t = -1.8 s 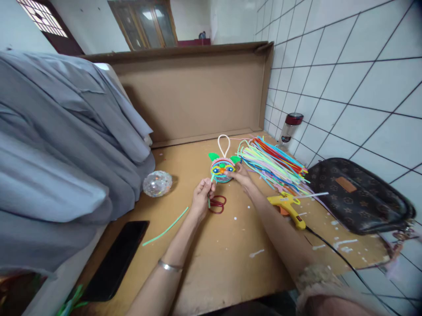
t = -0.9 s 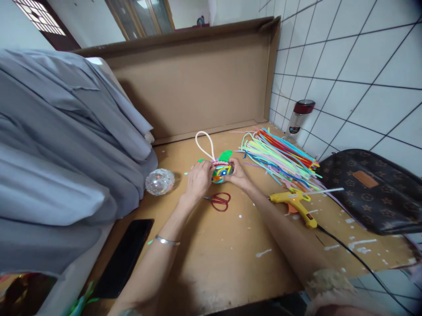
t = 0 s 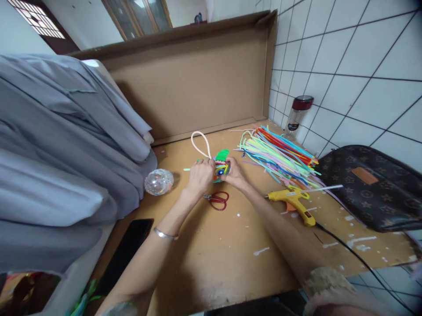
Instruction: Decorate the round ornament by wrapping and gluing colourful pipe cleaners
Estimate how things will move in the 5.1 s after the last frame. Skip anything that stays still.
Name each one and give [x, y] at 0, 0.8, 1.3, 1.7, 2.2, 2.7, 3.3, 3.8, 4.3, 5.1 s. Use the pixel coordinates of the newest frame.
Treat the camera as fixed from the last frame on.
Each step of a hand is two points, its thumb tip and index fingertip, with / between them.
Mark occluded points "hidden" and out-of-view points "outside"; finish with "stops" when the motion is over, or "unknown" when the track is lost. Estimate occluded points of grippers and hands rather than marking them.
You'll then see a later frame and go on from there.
short light green pipe cleaner: [204, 169] [205, 168] [206, 167] [207, 166] [211, 164] [214, 164] [215, 164] stops
left hand: [212, 166]/[211, 167] [213, 165]/[213, 166] [214, 165]/[213, 166] [216, 165]/[214, 166] [200, 165]/[201, 166] [204, 168]/[206, 171] [207, 169]/[208, 173] stops

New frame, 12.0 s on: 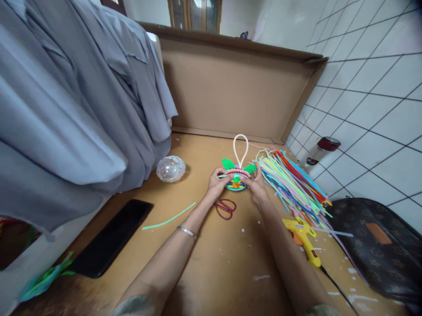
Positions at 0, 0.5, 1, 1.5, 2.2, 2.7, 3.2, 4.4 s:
left hand: [235, 175]/[225, 175] [236, 175]/[226, 175] [231, 173]/[228, 175] [229, 175]/[226, 175] [231, 177]/[226, 175] [228, 177]/[227, 178] [228, 175]/[222, 180] [225, 173]/[220, 177]
right hand: [239, 178]/[254, 159] [239, 177]/[254, 160] [245, 175]/[258, 162] [246, 175]/[256, 163] [246, 175]/[257, 163] [241, 176]/[256, 161] [252, 169]/[258, 162] [251, 175]/[255, 166]

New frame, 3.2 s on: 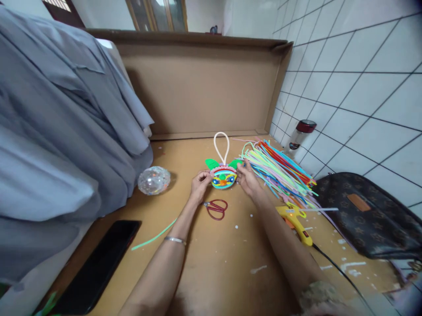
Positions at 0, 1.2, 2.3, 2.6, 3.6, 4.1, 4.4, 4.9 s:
short light green pipe cleaner: [221, 172] [221, 171] [220, 171] [220, 171] [215, 167] [219, 167] [218, 166] [236, 158]
left hand: [214, 175]/[210, 181] [211, 174]/[207, 178] [210, 175]/[205, 176] [210, 174]/[205, 177] [202, 166]/[207, 170] [229, 178]/[226, 171] stops
right hand: [236, 164]/[242, 156] [237, 170]/[240, 160] [233, 174]/[239, 163] [233, 173]/[238, 170] [227, 174]/[230, 171] [226, 172]/[227, 172] [227, 172]/[228, 173] [232, 169]/[234, 171]

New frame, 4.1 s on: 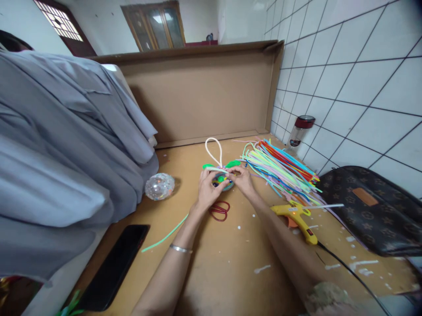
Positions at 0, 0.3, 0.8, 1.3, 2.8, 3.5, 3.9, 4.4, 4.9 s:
short light green pipe cleaner: [218, 169] [217, 169] [234, 160] [243, 159] [216, 193] [228, 202] [235, 211] [225, 216] [216, 214]
yellow hot glue gun: [295, 214] [295, 214] [295, 214] [295, 214] [295, 214] [295, 214] [295, 214] [288, 209] [251, 192]
left hand: [228, 180]/[225, 173] [227, 181]/[226, 175] [226, 180]/[225, 174] [224, 180]/[223, 173] [227, 192]/[227, 194] [211, 201]/[198, 185] [235, 212]/[236, 213] [231, 207]/[230, 202] [219, 197]/[219, 196]
right hand: [226, 174]/[227, 174] [227, 174]/[227, 175] [231, 171]/[233, 173] [237, 168]/[241, 168] [234, 198]/[233, 201] [242, 201]/[239, 203] [249, 210]/[246, 206] [285, 217]/[294, 211] [241, 198]/[246, 199]

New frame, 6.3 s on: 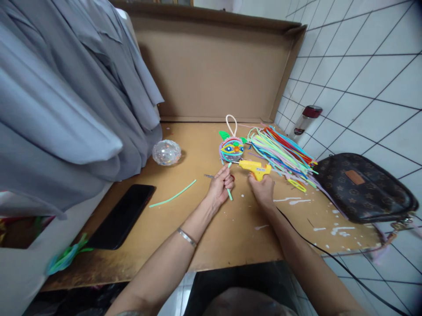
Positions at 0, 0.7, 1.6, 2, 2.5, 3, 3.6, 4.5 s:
short light green pipe cleaner: [228, 182] [228, 182] [228, 182] [227, 182] [227, 182] [228, 182] [228, 182] [230, 169]
yellow hot glue gun: [256, 169] [252, 169] [253, 170] [256, 169] [258, 169] [255, 170] [258, 169] [292, 185]
right hand: [249, 173]/[251, 177] [246, 175]/[249, 180] [247, 176]/[249, 180] [249, 175]/[250, 179] [250, 174]/[252, 179] [248, 175]/[249, 180] [250, 175]/[251, 180] [282, 181]/[288, 182]

